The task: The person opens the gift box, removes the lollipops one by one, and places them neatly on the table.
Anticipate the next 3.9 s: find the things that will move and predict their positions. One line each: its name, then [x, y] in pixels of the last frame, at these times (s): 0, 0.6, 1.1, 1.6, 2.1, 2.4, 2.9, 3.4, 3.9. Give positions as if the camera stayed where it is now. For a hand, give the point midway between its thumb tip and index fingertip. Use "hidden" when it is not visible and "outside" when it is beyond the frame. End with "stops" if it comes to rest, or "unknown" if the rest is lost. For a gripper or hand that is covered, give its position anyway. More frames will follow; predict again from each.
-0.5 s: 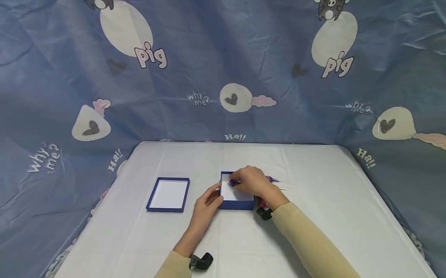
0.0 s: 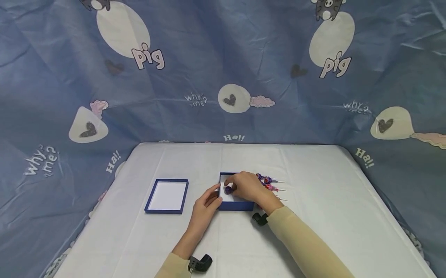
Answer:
purple-wrapped lollipop: [229, 190] [230, 186] [234, 183] [243, 182] [258, 189] [266, 196] [271, 203] stops
right hand: [225, 189] [227, 185] [230, 183] [239, 182] [254, 189] [262, 196] [267, 205] stops

